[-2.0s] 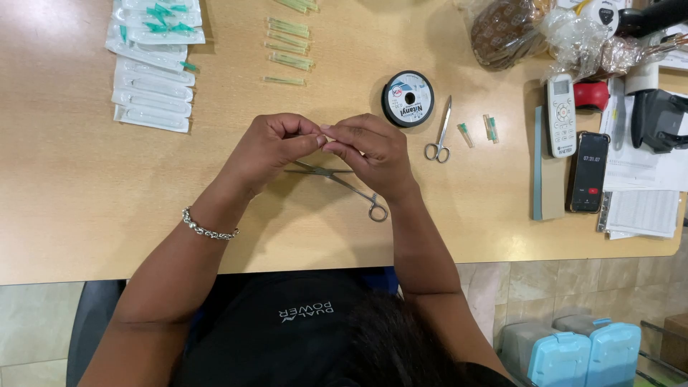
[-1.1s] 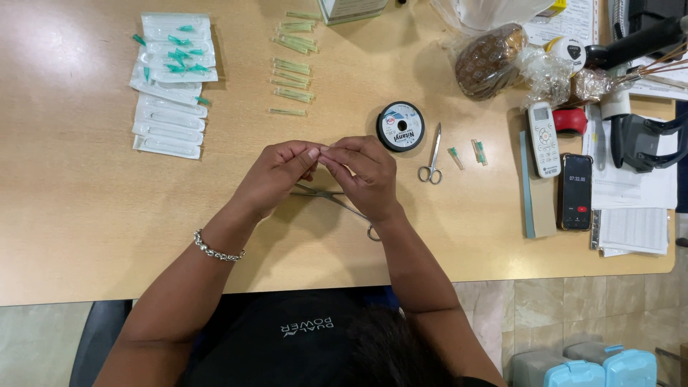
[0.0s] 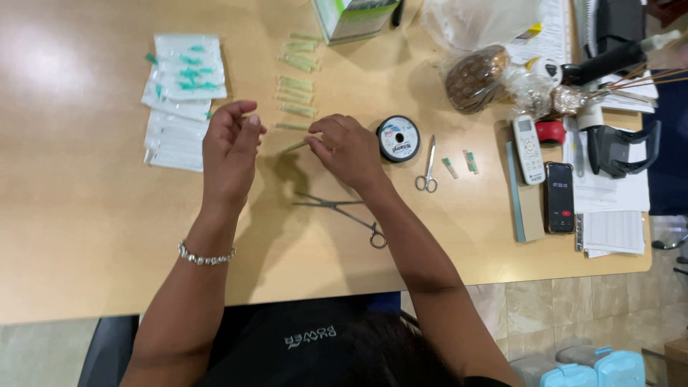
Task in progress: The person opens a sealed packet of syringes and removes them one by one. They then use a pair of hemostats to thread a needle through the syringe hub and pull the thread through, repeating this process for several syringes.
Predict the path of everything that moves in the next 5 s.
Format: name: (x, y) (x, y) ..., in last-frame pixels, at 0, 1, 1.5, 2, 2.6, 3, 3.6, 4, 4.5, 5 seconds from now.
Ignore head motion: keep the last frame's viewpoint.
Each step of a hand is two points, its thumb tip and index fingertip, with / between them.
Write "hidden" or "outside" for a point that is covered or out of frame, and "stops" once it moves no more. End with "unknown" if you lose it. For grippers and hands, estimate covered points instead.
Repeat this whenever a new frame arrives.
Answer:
yellowish capped needle tube: (294, 147) (299, 128) stops
green and white cardboard box: (355, 18) (345, 11) (370, 22) (397, 52) (406, 50) (415, 31) (382, 59) stops
needle blister pack strip: hidden hidden hidden hidden (432, 30) (475, 52) (324, 158) (328, 164) (325, 163) (331, 160)
left hand: (252, 118)/(253, 106) (270, 124)/(270, 112) (281, 127)/(280, 118) (395, 85)/(399, 24) (378, 84)/(380, 37) (384, 47)/outside (326, 154)/(319, 153) (323, 150)/(322, 149) (325, 143)/(327, 144) (327, 147)/(328, 145)
right hand: (311, 138)/(312, 130) (373, 2)/(379, 3) (382, 2)/(400, 15) (404, 61)/(400, 64) (477, 5)/outside (512, 58)/(505, 64) (342, 141)/(349, 112) (346, 144)/(347, 150) (343, 141)/(346, 162) (359, 140)/(355, 154)

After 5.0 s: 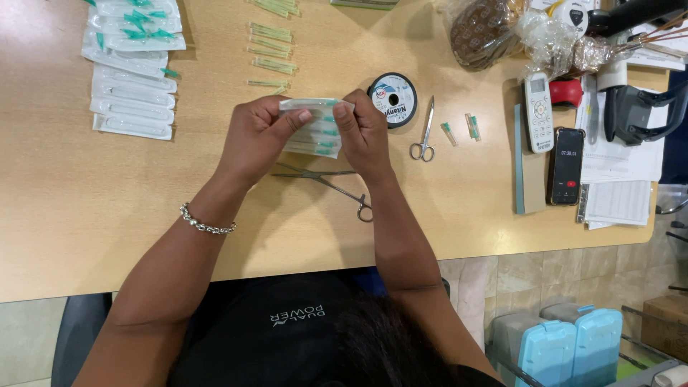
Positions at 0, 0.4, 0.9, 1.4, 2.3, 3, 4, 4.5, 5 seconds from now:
needle blister pack strip: (313, 127) (308, 120) (307, 111) (309, 103) (305, 88) (292, 80) (314, 85) (276, 56) (313, 97)
left hand: (307, 111)/(309, 108) (300, 109)/(303, 111) (310, 109)/(309, 106) (300, 108)/(287, 134) (310, 110)/(305, 121) (312, 118)/(301, 140) (299, 104)/(301, 124) (256, 88)/(269, 92) (289, 112)/(295, 121)
right hand: (344, 103)/(340, 120) (324, 102)/(328, 121) (330, 104)/(319, 122) (318, 102)/(334, 127) (328, 101)/(332, 123) (314, 102)/(329, 127) (338, 99)/(339, 96) (360, 89)/(362, 86) (343, 93)/(340, 82)

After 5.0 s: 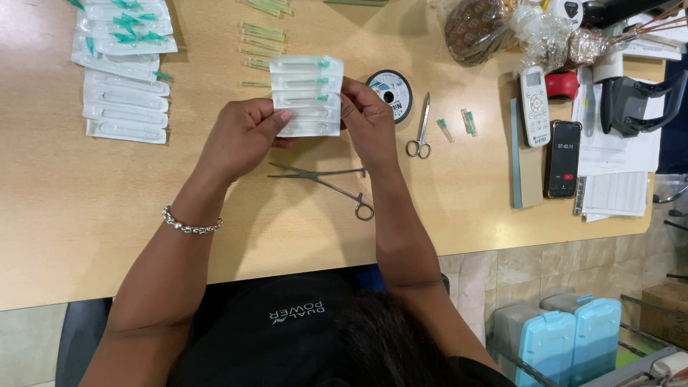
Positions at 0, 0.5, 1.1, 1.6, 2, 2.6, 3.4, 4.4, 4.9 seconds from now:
needle blister pack strip: (306, 97) (304, 103) (301, 98) (315, 90) (324, 87) (316, 105) (293, 97) (289, 120) (203, 91)
green-hub needle: hidden hidden hidden hidden hidden hidden (407, 76) (302, 35) (302, 35)
green-hub needle: hidden hidden hidden hidden hidden hidden (365, 91) (339, 84) (323, 80)
green-hub needle: hidden hidden hidden hidden hidden hidden (282, 62) (287, 88) (345, 66)
left hand: (283, 112)/(290, 121) (287, 117)/(292, 132) (281, 118)/(287, 139) (298, 109)/(307, 110) (303, 105)/(308, 111) (293, 120)/(292, 132) (257, 86)/(242, 126) (264, 100)/(276, 112) (176, 71)/(180, 79)
right hand: (336, 92)/(333, 81) (335, 100)/(339, 82) (379, 81)/(375, 72) (413, 78)/(410, 70) (349, 86)/(344, 65) (338, 103)/(336, 83) (377, 82)/(380, 75) (312, 93)/(310, 79) (366, 71)/(363, 67)

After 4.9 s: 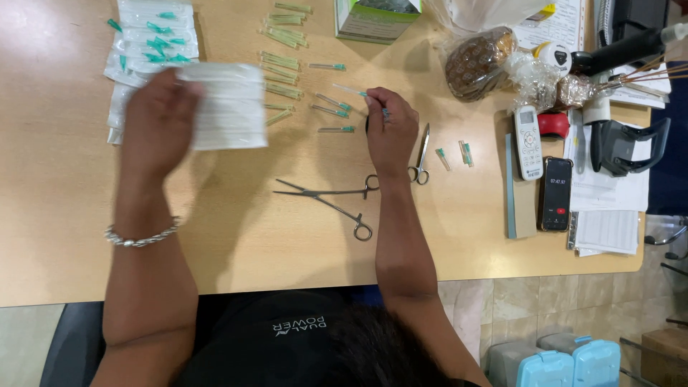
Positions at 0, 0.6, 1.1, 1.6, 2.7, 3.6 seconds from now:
needle blister pack strip: (220, 105) (151, 110) stops
green-hub needle: (353, 91) (311, 113) (312, 132) (355, 96) hidden (323, 135)
clear needle cap: (346, 89) (305, 113) hidden hidden hidden (310, 150)
black spool of nylon line: (388, 120) (388, 120) (388, 120) (388, 120) (337, 114) (351, 113)
left hand: (197, 86)/(200, 94) (290, 131)/(276, 97) (298, 131)/(306, 132) (315, 145)/(312, 138) (306, 131)/(311, 123) (256, 102)/(264, 108)
right hand: (371, 97)/(368, 93) (321, 116)/(322, 110) (319, 130)/(322, 129) (362, 103)/(366, 101) (309, 139)/(350, 92) (356, 117)/(368, 91)

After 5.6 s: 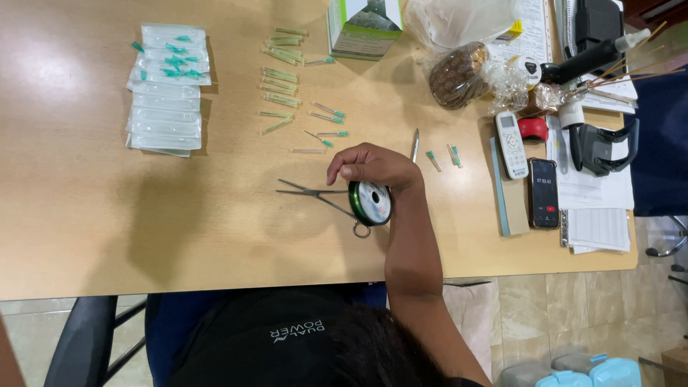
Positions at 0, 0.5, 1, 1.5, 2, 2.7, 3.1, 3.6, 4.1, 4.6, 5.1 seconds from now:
green-hub needle: (319, 139) (319, 139) (319, 139) (319, 139) (319, 139) (319, 139) (319, 139) (319, 139) (319, 139) (319, 139) (325, 119)
black spool of nylon line: (371, 201) (387, 179) (381, 180) (393, 155) (378, 129) stops
small steel scissors: (415, 148) (415, 148) (415, 148) hidden hidden (421, 159) (427, 146) (361, 124) (420, 139) (414, 150) (414, 150)
right hand: (340, 172)/(331, 179) (365, 143)/(360, 147) (364, 143)/(357, 149) (376, 116)/(377, 127) (372, 85)/(381, 98) (416, 181)/(427, 171) (415, 167)/(419, 167) (361, 121)/(351, 144) (415, 160)/(421, 153) (347, 145)/(346, 138) (328, 132)/(331, 127)

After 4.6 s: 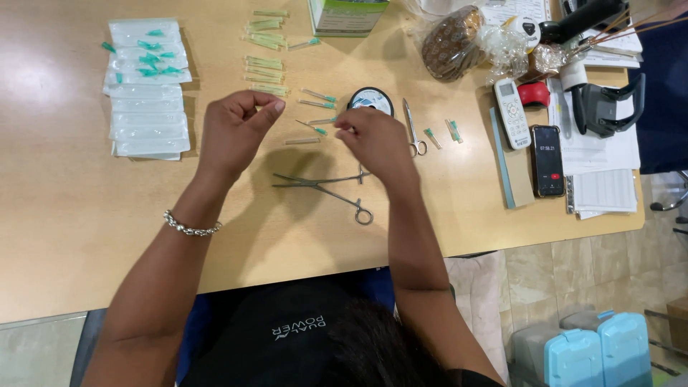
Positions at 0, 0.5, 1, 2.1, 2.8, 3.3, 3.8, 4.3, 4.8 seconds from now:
green-hub needle: (313, 127) (314, 107) hidden (265, 105) hidden hidden (241, 103) (251, 108) (251, 107)
left hand: (282, 104)/(279, 103) (272, 105)/(287, 112) (269, 106)/(286, 107) (271, 112)/(288, 113) (281, 139)/(285, 139) (258, 109)/(269, 108) (249, 105)/(249, 89) (257, 111)/(255, 92) (259, 112)/(257, 96)
right hand: (340, 132)/(338, 125) (319, 121)/(321, 116) (280, 124)/(281, 121) (317, 119)/(318, 114) (303, 124)/(305, 124) (306, 119)/(307, 119) (303, 125)/(303, 119) (294, 130)/(295, 125) (300, 136)/(302, 136)

